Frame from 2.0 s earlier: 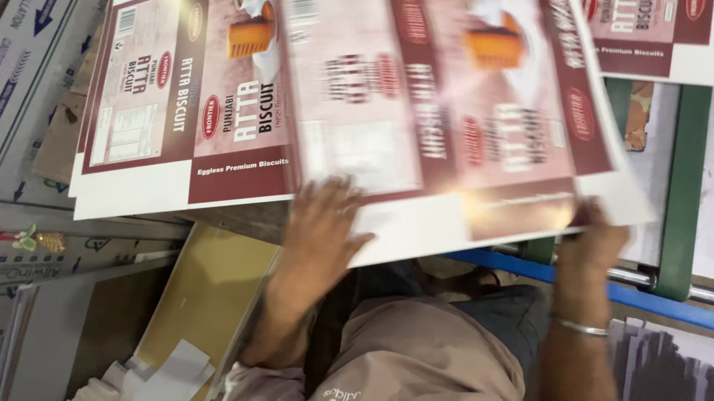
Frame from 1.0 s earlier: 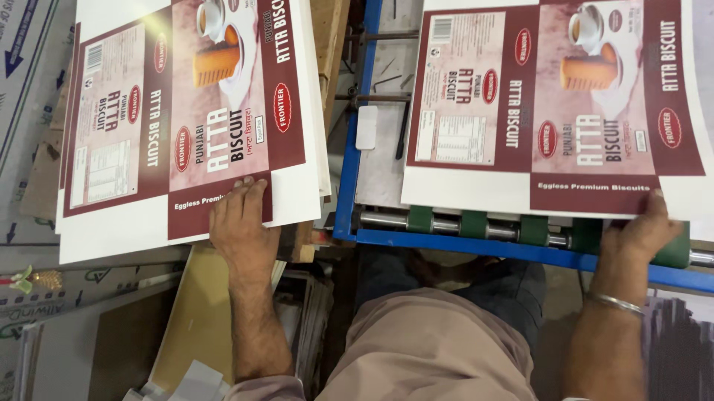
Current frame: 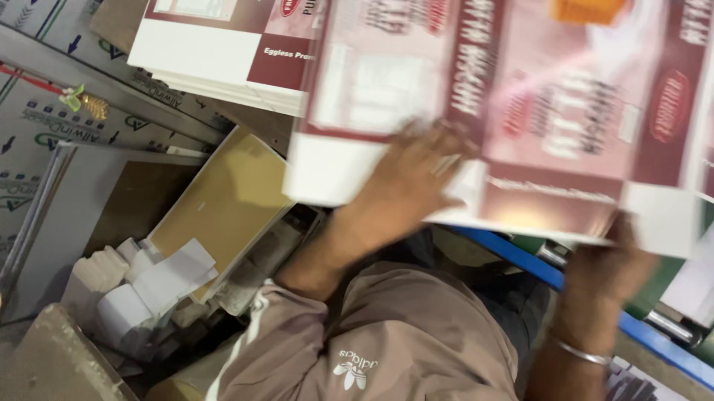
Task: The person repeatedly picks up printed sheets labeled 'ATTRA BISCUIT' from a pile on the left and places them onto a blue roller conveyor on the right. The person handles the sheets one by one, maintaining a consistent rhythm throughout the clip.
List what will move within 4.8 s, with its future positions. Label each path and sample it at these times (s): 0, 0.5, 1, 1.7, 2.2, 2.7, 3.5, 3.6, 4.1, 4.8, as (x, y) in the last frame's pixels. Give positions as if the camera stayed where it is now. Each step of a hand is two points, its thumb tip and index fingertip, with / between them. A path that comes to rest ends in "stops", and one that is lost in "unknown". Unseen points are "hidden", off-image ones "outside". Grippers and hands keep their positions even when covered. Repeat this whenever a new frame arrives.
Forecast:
printed Atta Biscuit sheet: (502, 100) (632, 156) (617, 207) (662, 147) outside outside outside outside outside hidden
printed Atta Biscuit sheet: (223, 39) (223, 39) (223, 39) (223, 39) outside (476, 64) (644, 183) (635, 201) (659, 190) (710, 115)
left hand: (458, 210)/(466, 151) (384, 98)/(372, 56) (353, 144)/(353, 106) (347, 148)/(351, 119) (303, 113)/(313, 86) (469, 246)/(482, 195) (348, 137)/(364, 110) (347, 139)/(363, 110) (348, 139)/(356, 115) (306, 138)/(318, 107)
right hand: (624, 217)/(636, 196) outside (663, 363)/(687, 351) (679, 288)/(676, 287) (619, 261)/(611, 247) (544, 207)/(557, 190) (698, 344)/outside (682, 362)/(693, 354) (699, 347)/outside (649, 307)/(644, 297)

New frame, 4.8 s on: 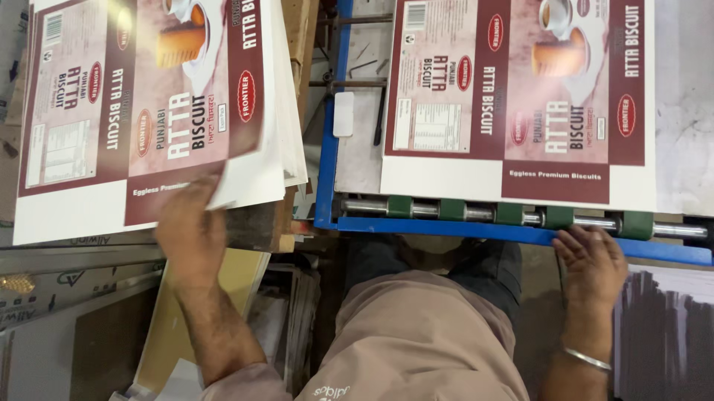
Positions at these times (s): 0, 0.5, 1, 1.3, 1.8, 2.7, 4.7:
printed Atta Biscuit sheet: (145, 100) (237, 109) (488, 105) (546, 111) (512, 154) (543, 90) outside
printed Atta Biscuit sheet: hidden (139, 110) (139, 110) (139, 110) (129, 85) (173, 41) (218, 26)
left hand: (219, 207)/(217, 177) (357, 206)/(350, 170) (289, 194)/(270, 158) (257, 189)/(260, 162) (189, 127)/(190, 97) (243, 180)/(234, 146) (274, 194)/(249, 146)
right hand: (598, 233)/(591, 225) (419, 220)/(404, 196) (623, 195)/(645, 188) (668, 215)/(688, 208) (616, 274)/(630, 257) (603, 232)/(609, 223) (700, 6)/(688, 7)

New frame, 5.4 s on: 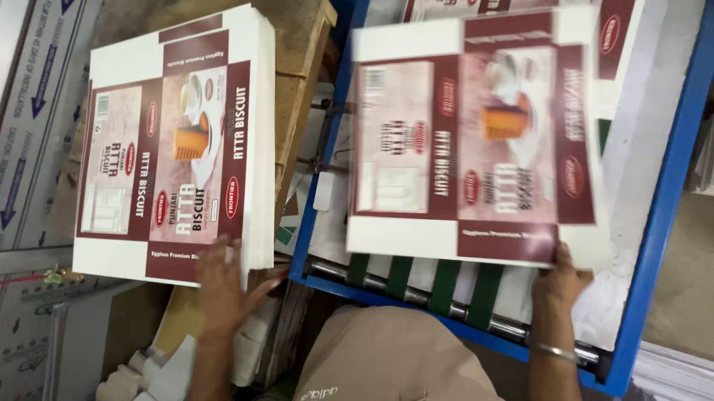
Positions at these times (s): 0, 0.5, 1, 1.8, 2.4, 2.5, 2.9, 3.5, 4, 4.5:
printed Atta Biscuit sheet: (474, 139) (498, 180) (508, 125) (537, 162) hidden hidden hidden hidden hidden hidden
printed Atta Biscuit sheet: (165, 150) (165, 150) (165, 150) (344, 242) (467, 250) (465, 249) (471, 206) outside outside hidden
printed Atta Biscuit sheet: hidden hidden hidden (50, 363) (50, 363) (50, 363) (50, 363) (128, 311) (399, 201) (490, 224)
left hand: (278, 279)/(242, 239) (220, 290)/(217, 255) (224, 291)/(220, 255) (300, 334)/(288, 299) (229, 291)/(226, 281) (230, 293)/(224, 281) (233, 291)/(225, 273) (268, 290)/(259, 267) (273, 310)/(256, 284) (226, 288)/(227, 275)
right hand: (561, 245)/(577, 249) (565, 294)/(582, 301) (545, 231)/(546, 225) (500, 287)/(515, 272) (585, 346)/(604, 339) (587, 333)/(605, 324) (574, 267)/(574, 257) (402, 300)/(398, 278) (521, 286)/(536, 273) (579, 353)/(596, 340)

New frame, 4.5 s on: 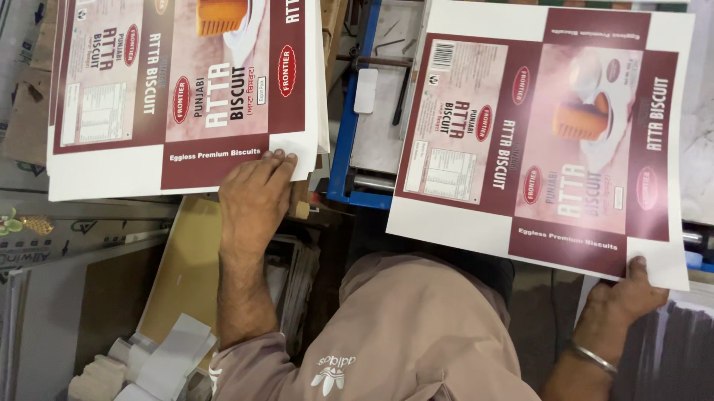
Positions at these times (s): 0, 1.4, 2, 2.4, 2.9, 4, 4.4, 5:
printed Atta Biscuit sheet: (541, 139) (631, 50) hidden hidden hidden hidden hidden hidden
printed Atta Biscuit sheet: (184, 84) (376, 83) (558, 122) (550, 128) (550, 69) (550, 69) (550, 69) hidden
printed Atta Biscuit sheet: hidden (179, 76) (179, 76) (179, 76) (188, 65) (541, 87) (555, 142) (554, 99)
left hand: (287, 176)/(293, 155) (422, 222)/(426, 184) (289, 172)/(290, 153) (298, 186)/(278, 146) (276, 202)/(270, 162) (285, 193)/(280, 148) (295, 178)/(282, 145) (293, 187)/(287, 148)
right hand: (640, 258)/(656, 244) (511, 178)/(514, 159) (657, 242)/(667, 233) (648, 245)/(656, 233) (583, 200)/(577, 196) (642, 207)/(660, 195) (648, 260)/(664, 247) (633, 204)/(636, 198)

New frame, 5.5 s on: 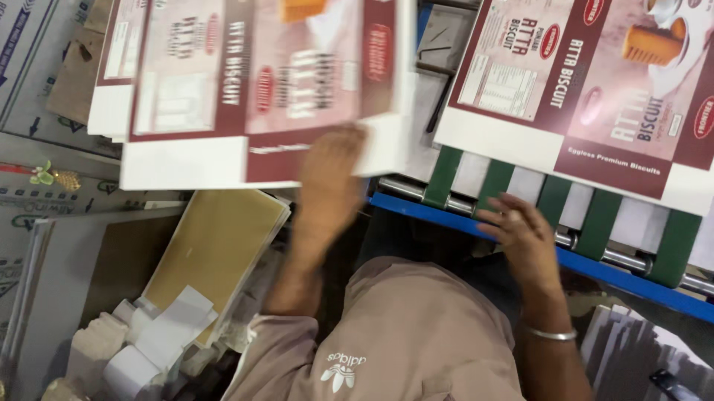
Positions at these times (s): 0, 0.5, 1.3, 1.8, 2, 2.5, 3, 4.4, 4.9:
printed Atta Biscuit sheet: (268, 72) (455, 113) (562, 177) (588, 120) (607, 94) (607, 94) (607, 94) hidden hidden
printed Atta Biscuit sheet: (114, 61) (114, 61) (114, 61) (114, 61) (229, 64) (358, 88) (560, 116) (624, 70) (624, 70)
printed Atta Biscuit sheet: hidden hidden hidden hidden hidden (224, 52) (224, 52) (224, 52) (352, 77)
left hand: (356, 177)/(365, 135) (377, 193)/(361, 139) (309, 137)/(305, 134) (319, 169)/(319, 151) (287, 155)/(287, 130) (448, 232)/(453, 187) (324, 160)/(319, 125) (300, 173)/(303, 146) (426, 210)/(431, 175)
right hand: (512, 214)/(501, 198) (594, 207)/(610, 188) (666, 306)/(681, 294) (657, 233)/(654, 224) (595, 230)/(584, 224) (484, 191)/(479, 173) (660, 228)/(681, 217) (576, 213)/(567, 208) (469, 200)/(459, 182)

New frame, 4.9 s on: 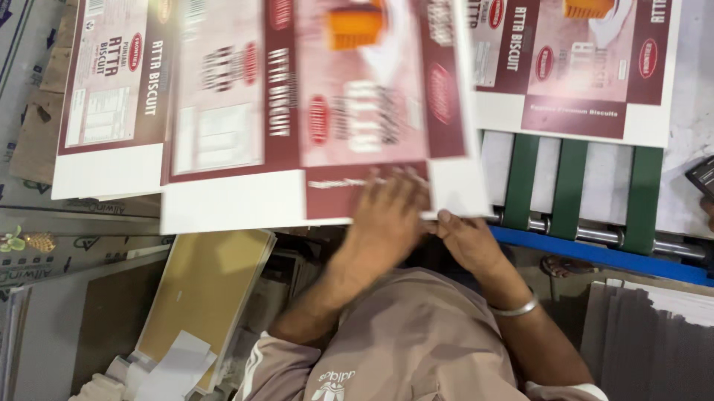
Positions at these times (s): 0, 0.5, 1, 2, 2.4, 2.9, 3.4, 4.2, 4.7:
printed Atta Biscuit sheet: (318, 100) (531, 105) (541, 155) (561, 59) (561, 59) (561, 59) (561, 59) hidden hidden
printed Atta Biscuit sheet: (112, 89) (112, 89) (112, 89) (176, 80) (331, 91) (536, 112) (537, 149) (546, 64) (546, 64)
printed Atta Biscuit sheet: hidden hidden hidden (188, 94) (188, 94) (188, 94) (188, 94) (194, 71) (360, 92)
left hand: (407, 219)/(407, 184) (303, 183)/(291, 148) (281, 180)/(287, 163) (231, 156)/(232, 132) (426, 233)/(425, 189) (290, 190)/(288, 155) (280, 186)/(286, 163) (245, 174)/(240, 149) (419, 237)/(413, 188)
right hand: (447, 204)/(437, 188) (629, 203)/(645, 193) (639, 269)/(660, 255) (546, 206)/(539, 196) (459, 193)/(453, 175) (639, 220)/(654, 209) (648, 264)/(664, 252) (533, 206)/(526, 198) (470, 192)/(468, 178)

